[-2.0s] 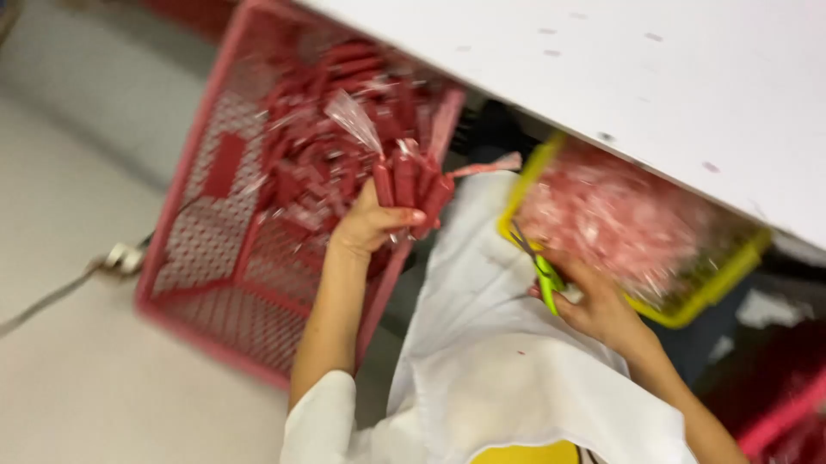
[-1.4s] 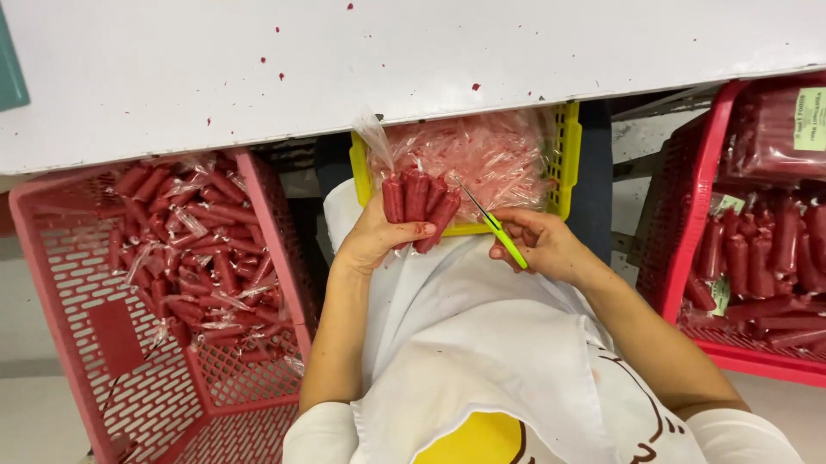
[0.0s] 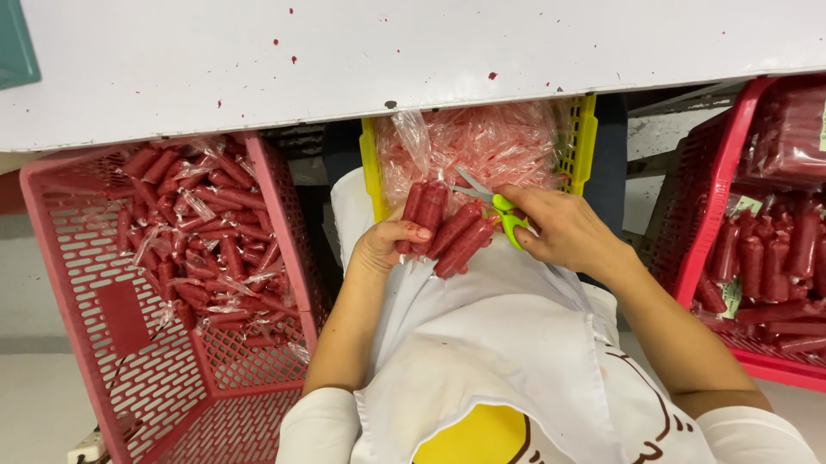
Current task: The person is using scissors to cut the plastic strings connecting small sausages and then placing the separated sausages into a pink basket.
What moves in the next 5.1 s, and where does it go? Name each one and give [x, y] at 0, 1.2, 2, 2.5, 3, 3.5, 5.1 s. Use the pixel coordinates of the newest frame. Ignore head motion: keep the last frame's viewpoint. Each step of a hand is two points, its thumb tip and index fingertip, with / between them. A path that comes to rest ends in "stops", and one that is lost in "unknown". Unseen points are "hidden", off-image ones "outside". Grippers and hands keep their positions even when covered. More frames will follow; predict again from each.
green-handled scissors: [498, 206] [505, 214] [511, 215] [510, 223] [516, 211] [487, 204] outside
bunch of red sausages: [444, 228] [439, 235] [443, 230] [443, 231] [442, 237] [407, 118] outside
left hand: [434, 238]/[446, 193] [435, 244]/[457, 205] [444, 245]/[455, 222] [443, 247]/[459, 222] [436, 255]/[454, 231] [386, 117]/[408, 85] [725, 274]/[755, 241]
right hand: [514, 228]/[500, 191] [515, 239]/[499, 205] [517, 240]/[501, 203] [512, 249]/[494, 213] [515, 236]/[503, 200] [497, 224]/[485, 187] outside

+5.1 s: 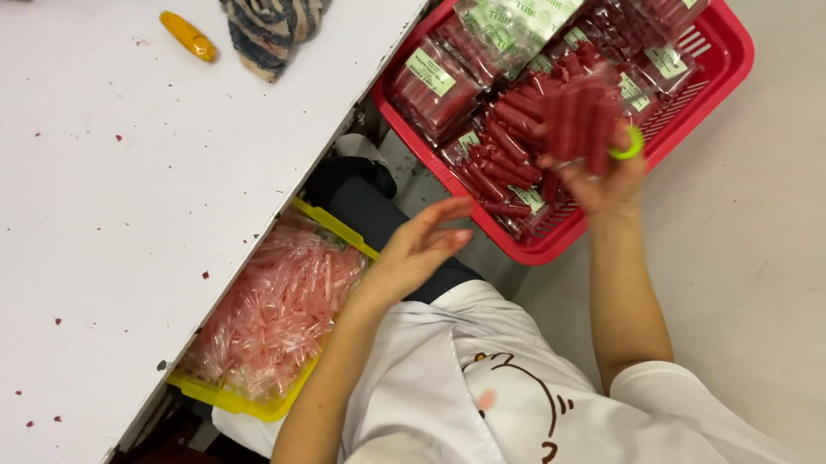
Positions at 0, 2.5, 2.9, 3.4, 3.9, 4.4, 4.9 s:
green-handled scissors: [627, 143] [226, 207] [206, 248] [300, 424] [342, 334] [328, 340] [318, 333]
bunch of red sausages: hidden outside outside outside [263, 387] [217, 379] [237, 373]
left hand: [467, 238]/[466, 196] outside outside outside [279, 393]/[227, 365] [196, 379]/[214, 347] [219, 361]/[229, 353]
right hand: [626, 120]/[595, 128] [219, 210]/[230, 217] [178, 254]/[178, 256] [324, 432]/[277, 424] [362, 344]/[333, 330] [352, 341]/[314, 334] [341, 360]/[318, 334]

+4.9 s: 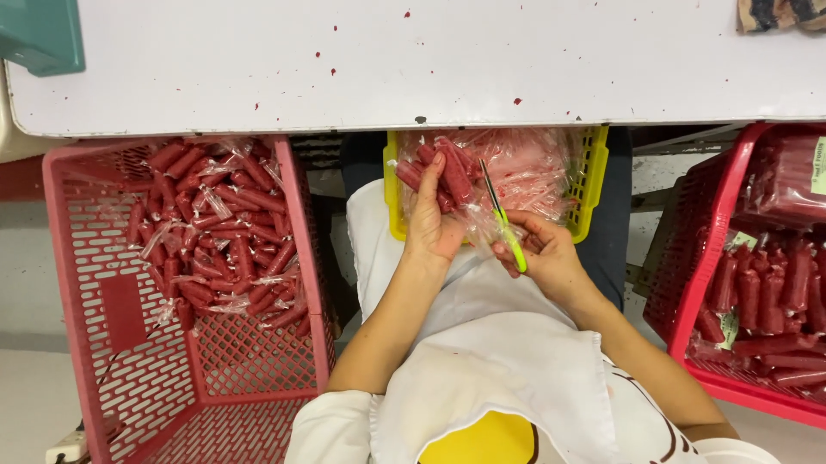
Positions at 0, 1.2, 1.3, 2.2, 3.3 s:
green-handled scissors: [502, 217] [511, 228] [510, 231] [510, 228] [575, 217]
bunch of red sausages: [436, 174] [446, 159] [445, 158] [450, 157] [521, 198]
left hand: [444, 153]/[443, 156] [457, 133]/[456, 138] [455, 134]/[456, 139] [461, 127]/[458, 138] [569, 197]/[518, 168]
right hand: [495, 250]/[498, 217] [504, 243]/[523, 238] [517, 249]/[530, 243] [505, 253]/[510, 222] [553, 239]/[577, 192]

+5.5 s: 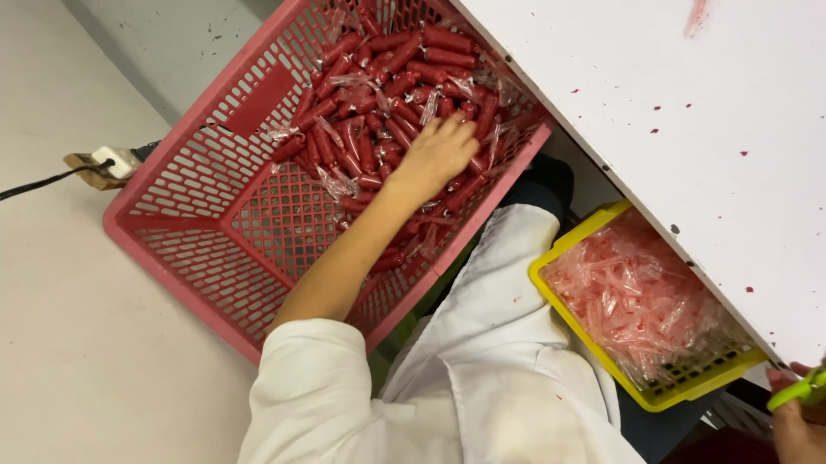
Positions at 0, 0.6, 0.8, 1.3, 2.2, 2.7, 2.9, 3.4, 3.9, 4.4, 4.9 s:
green-handled scissors: [803, 388] [807, 424] [789, 405] [743, 386] [704, 388] [614, 332] [624, 347] [626, 369] [611, 369] stops
bunch of red sausages: [460, 116] [429, 49] [451, 57] [456, 79] [415, 49] [612, 255] [659, 300] [667, 315] [641, 302] [628, 305] [630, 311]
left hand: [443, 163]/[468, 153] [430, 65]/[431, 44] [450, 75]/[454, 34] [444, 108]/[460, 56] [425, 74]/[405, 43] [596, 293]/[627, 227] [642, 283]/[672, 272] [640, 301]/[688, 291] [622, 314]/[660, 281] [611, 320]/[650, 288] [617, 326]/[650, 295]
right hand: [774, 372]/[814, 360] [783, 426]/[804, 412] [760, 413]/[800, 399] [723, 401]/[754, 381] [676, 396]/[713, 366] [595, 348]/[621, 315] [596, 363]/[627, 339] [599, 381]/[619, 354] [589, 386]/[610, 357] stops

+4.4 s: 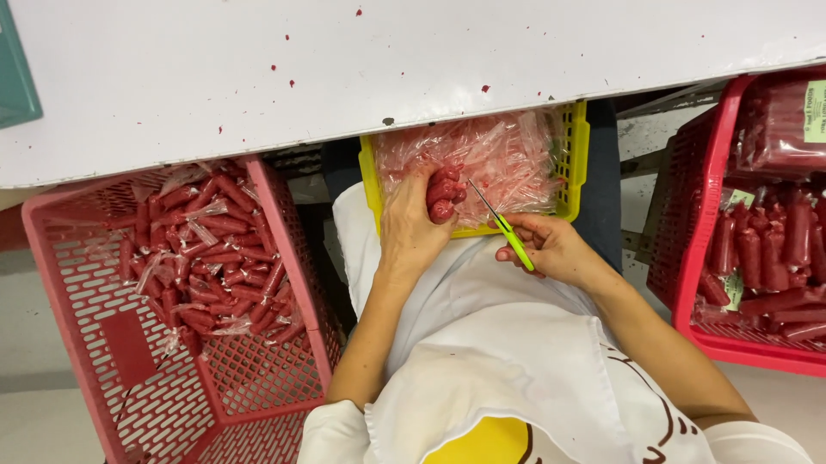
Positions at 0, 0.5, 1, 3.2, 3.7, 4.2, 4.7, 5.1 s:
green-handled scissors: [501, 223] [506, 225] [509, 231] [695, 92] [421, 21] stops
bunch of red sausages: hidden hidden hidden hidden hidden [181, 203] [173, 210] [245, 180]
left hand: [451, 213]/[436, 168] [457, 213]/[444, 170] [457, 218]/[440, 172] [196, 266]/[171, 275] [177, 230]/[169, 202] [190, 225]/[175, 192] [188, 209]/[180, 211] [257, 189]/[239, 187]
right hand: [502, 259]/[495, 223] [503, 259]/[497, 221] [506, 259]/[500, 225] [634, 92]/[650, 62] [413, 51]/[416, 31] [407, 52]/[414, 37] [408, 58]/[411, 33] [414, 58]/[416, 28]

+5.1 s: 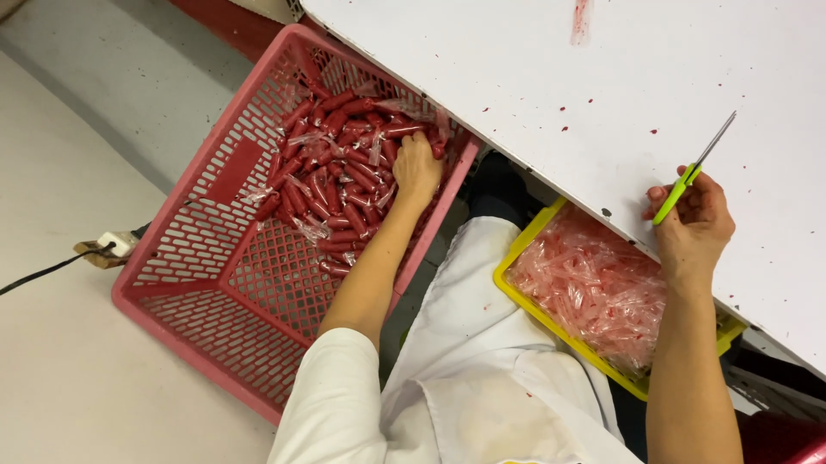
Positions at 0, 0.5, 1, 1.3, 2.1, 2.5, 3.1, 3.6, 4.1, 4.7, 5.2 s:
green-handled scissors: [690, 173] [702, 166] [698, 168] [702, 175] [606, 363] [590, 361] [589, 365] [586, 356] [586, 356] [572, 342] [596, 350]
bunch of red sausages: [431, 144] [422, 139] [392, 167] [372, 198] [588, 295] [573, 293] [563, 290] [564, 298] [564, 322] [578, 244] [586, 243]
left hand: [432, 157]/[422, 144] [408, 151]/[413, 129] [381, 181]/[396, 162] [369, 209]/[376, 189] [577, 316]/[603, 273] [561, 307]/[577, 275] [558, 313]/[572, 272] [556, 325]/[577, 286] [546, 339]/[582, 309] [585, 231]/[590, 226] [606, 242]/[590, 223]
right hand: [659, 189]/[681, 173] [670, 180]/[686, 169] [665, 180]/[682, 170] [666, 189]/[685, 175] [593, 380]/[610, 343] [576, 391]/[588, 360] [572, 390]/[585, 360] [568, 381]/[582, 353] [571, 381]/[587, 348] [555, 362]/[575, 330] [583, 370]/[588, 344]

